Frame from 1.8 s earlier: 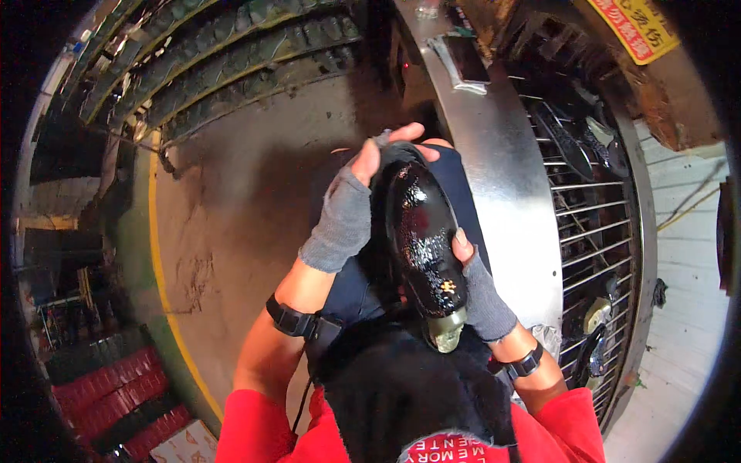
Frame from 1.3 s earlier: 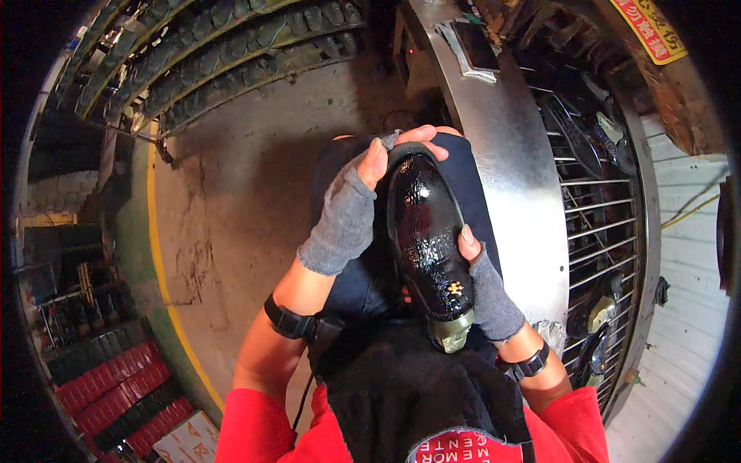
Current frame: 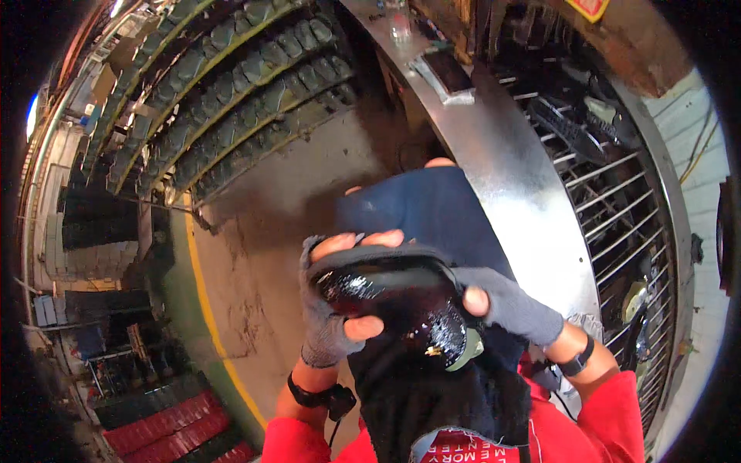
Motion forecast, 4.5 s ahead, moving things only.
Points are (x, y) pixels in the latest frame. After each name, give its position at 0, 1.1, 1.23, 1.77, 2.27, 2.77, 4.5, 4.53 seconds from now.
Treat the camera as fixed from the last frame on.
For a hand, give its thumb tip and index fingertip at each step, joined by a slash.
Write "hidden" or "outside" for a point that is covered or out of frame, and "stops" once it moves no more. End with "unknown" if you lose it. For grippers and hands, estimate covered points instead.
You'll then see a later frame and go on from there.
glossy black shoe upper on last: (399, 307) (457, 277) (455, 291) (477, 349) (462, 329) (423, 239) (438, 268) (436, 269)
black rubber sole: (388, 255) (423, 272) (422, 281) (441, 351) (431, 332) (463, 236) (418, 292) (418, 303)
left hand: (382, 334)/(347, 233) (411, 278)/(429, 244) (417, 290)/(428, 251) (432, 280)/(452, 320) (429, 263)/(445, 292) (377, 203)/(421, 204) (395, 217)/(394, 181) (402, 229)/(389, 187)
right hand: (456, 299)/(433, 294) (444, 323)/(453, 253) (443, 333)/(448, 260) (466, 392)/(473, 312) (453, 365)/(456, 297) (414, 417)/(408, 351) (467, 310)/(454, 280) (464, 309)/(452, 278)

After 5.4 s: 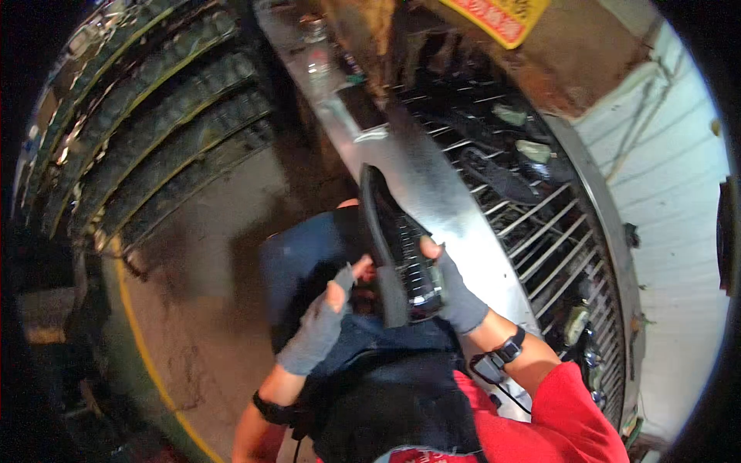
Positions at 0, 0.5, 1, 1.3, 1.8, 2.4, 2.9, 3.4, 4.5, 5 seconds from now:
glossy black shoe upper on last: (411, 255) (577, 270) hidden hidden hidden hidden hidden hidden hidden hidden
glossy black shoe upper on last: (538, 163) (538, 163) (538, 163) (538, 163) (558, 193) (546, 220) (363, 323) (366, 368) (381, 293) (359, 316)
black rubber sole: (498, 176) (498, 176) (449, 243) (396, 272) (378, 290) (370, 298) (380, 303) (380, 303) (318, 288) (321, 311)
left hand: (336, 285)/(365, 261) (358, 289)/(366, 289) (387, 294)/(384, 267) (388, 273)/(389, 256) (375, 303)/(378, 293) (344, 303)/(340, 287) (318, 273)/(327, 235) (331, 387)/(368, 310) (271, 236)/(313, 196) (281, 245)/(332, 207)
right hand: (424, 239)/(384, 252) (531, 264)/(544, 235) (483, 205)/(476, 218) (468, 194)/(471, 149) (551, 212)/(551, 192) (547, 231)/(549, 225) (419, 320)/(389, 292) (395, 366)/(378, 369) (419, 270)/(367, 309) (402, 287)/(364, 298)

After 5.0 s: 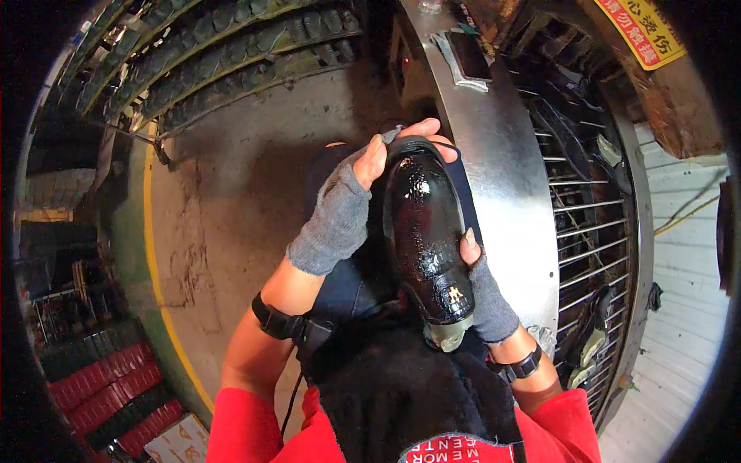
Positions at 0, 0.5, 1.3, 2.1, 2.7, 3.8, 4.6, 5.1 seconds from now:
glossy black shoe upper on last: (426, 237) (444, 236) (433, 296) (508, 259) (484, 324) (474, 391) (483, 270) (442, 293)
black rubber sole: (384, 220) (397, 213) (394, 229) (437, 238) (431, 320) (408, 386) (453, 200) (417, 240)
left hand: (374, 128)/(429, 119) (439, 270)/(441, 148) (371, 341)/(356, 210) (435, 219)/(435, 194) (429, 312)/(436, 268) (370, 200)/(378, 182) (357, 252)/(419, 212) (359, 264)/(378, 217)
right hand: (466, 229)/(417, 230) (478, 240)/(427, 235) (449, 297)/(417, 280) (465, 293)/(467, 221) (445, 372)/(463, 283) (434, 418)/(405, 326) (432, 292)/(464, 201) (409, 330)/(431, 200)

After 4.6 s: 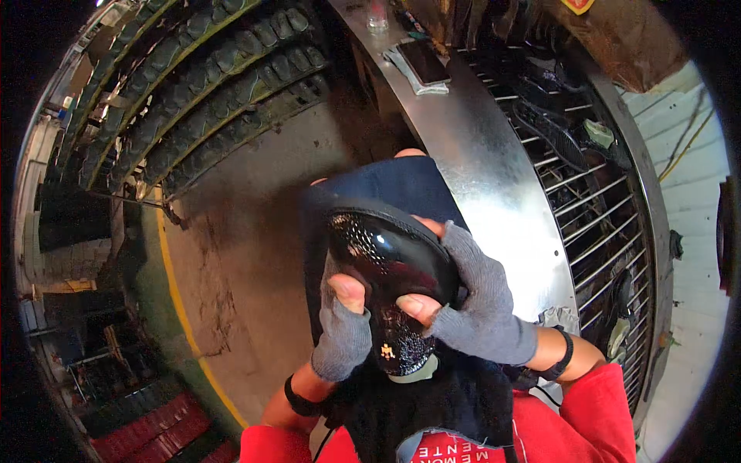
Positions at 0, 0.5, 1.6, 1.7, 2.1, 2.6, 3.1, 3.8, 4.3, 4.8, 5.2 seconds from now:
glossy black shoe upper on last: (391, 278) (376, 301) (416, 277) (417, 290) (422, 268) (613, 264) (620, 265) hidden hidden hidden hidden
black rubber sole: (394, 215) (371, 258) (393, 288) (399, 297) (410, 301) (599, 262) hidden hidden hidden hidden hidden
glossy black shoe upper on last: (603, 141) (603, 141) (603, 141) (603, 141) (603, 141) (603, 141) (603, 141) (592, 153) (567, 220) (416, 260) (464, 232)
black rubber sole: (550, 133) (550, 133) (550, 133) (550, 133) (550, 133) (550, 133) (557, 135) (410, 245) (404, 243) (401, 299) (399, 259)
left hand: (325, 278)/(391, 229) (338, 288)/(362, 240) (370, 131)/(411, 204) (371, 137)/(410, 208) (417, 222)/(387, 171) (398, 233)/(411, 236) (397, 230)/(407, 233) (401, 243)/(398, 247) (396, 219)/(379, 190) (365, 213)/(404, 172) (420, 199)/(423, 185)
right hand: (404, 301)/(419, 210) (378, 338)/(375, 221) (431, 231)/(405, 238) (443, 238)/(413, 253) (456, 271)/(436, 259) (604, 278)/(616, 267) (547, 160)/(555, 178) (605, 139)/(588, 139) (589, 218)/(564, 213) (452, 264)/(420, 282) (491, 239)/(456, 250)

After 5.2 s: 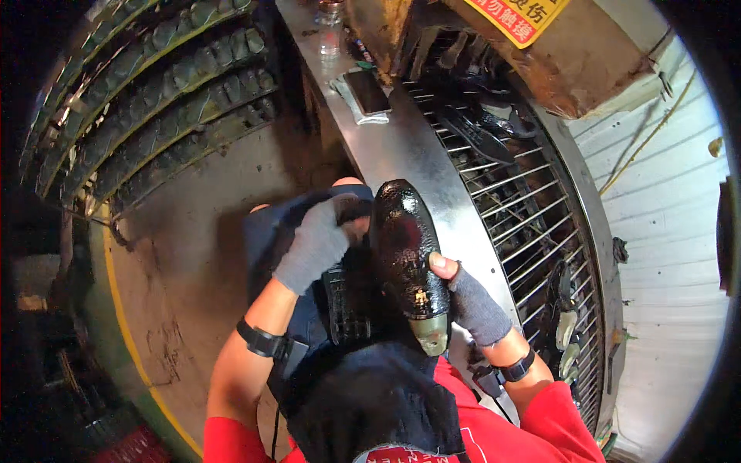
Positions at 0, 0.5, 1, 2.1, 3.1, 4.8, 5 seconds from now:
glossy black shoe upper on last: (408, 249) (354, 271) (345, 266) (301, 302) (382, 280) (330, 263) (313, 286)
black rubber sole: (345, 278) (315, 249) (322, 263) (299, 268) (351, 280) (370, 251) (356, 267)
left hand: (365, 220)/(368, 207) (286, 180)/(334, 162) (292, 188)/(346, 173) (277, 352)/(232, 253) (343, 289)/(349, 250) (293, 210)/(347, 206) (251, 251)/(318, 237)
right hand: (433, 255)/(400, 266) (389, 252)/(352, 265) (389, 249)/(354, 263) (396, 297)/(362, 290) (371, 326)/(371, 253) (337, 428)/(328, 368) (377, 374)/(367, 336)

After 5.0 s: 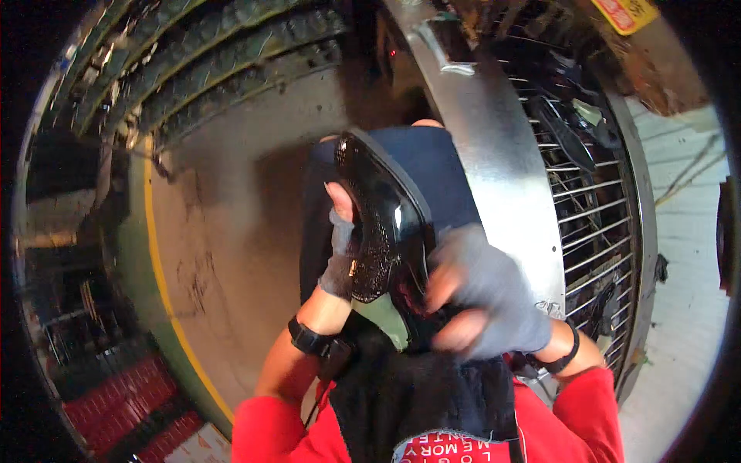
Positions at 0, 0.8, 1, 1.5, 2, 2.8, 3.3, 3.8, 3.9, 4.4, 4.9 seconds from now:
glossy black shoe upper on last: (380, 231) (414, 247) (416, 246) (448, 244) (446, 236) (615, 261) hidden hidden hidden hidden hidden
black rubber sole: (421, 220) (443, 186) (419, 183) (393, 261) (406, 271) hidden hidden hidden hidden hidden hidden
glossy black shoe upper on last: (595, 124) (595, 124) (595, 124) (595, 124) (595, 124) (595, 124) (595, 124) (595, 124) (656, 93) (653, 114) (590, 190)
black rubber sole: (566, 137) (566, 137) (566, 137) (566, 137) (566, 137) (566, 137) (579, 168) (420, 206) (424, 211) (417, 204) (414, 216)
left hand: (311, 184)/(388, 180) (386, 253)/(393, 194) (401, 267)/(382, 202) (425, 88)/(472, 168) (393, 186)/(405, 141) (412, 203)/(417, 208) (457, 218)/(464, 200) (418, 227)/(420, 224) (421, 225)/(424, 229) (411, 223)/(417, 219) (399, 199)/(381, 163)
right hand: (439, 344)/(433, 298) (423, 260)/(442, 146) (414, 255)/(409, 151) (470, 210)/(417, 220) (456, 263)/(442, 231) (566, 224)/(579, 205) (572, 152)/(558, 174) (574, 146)/(580, 121) (584, 149)/(593, 133) (584, 199)/(602, 172) (566, 223)/(559, 210)

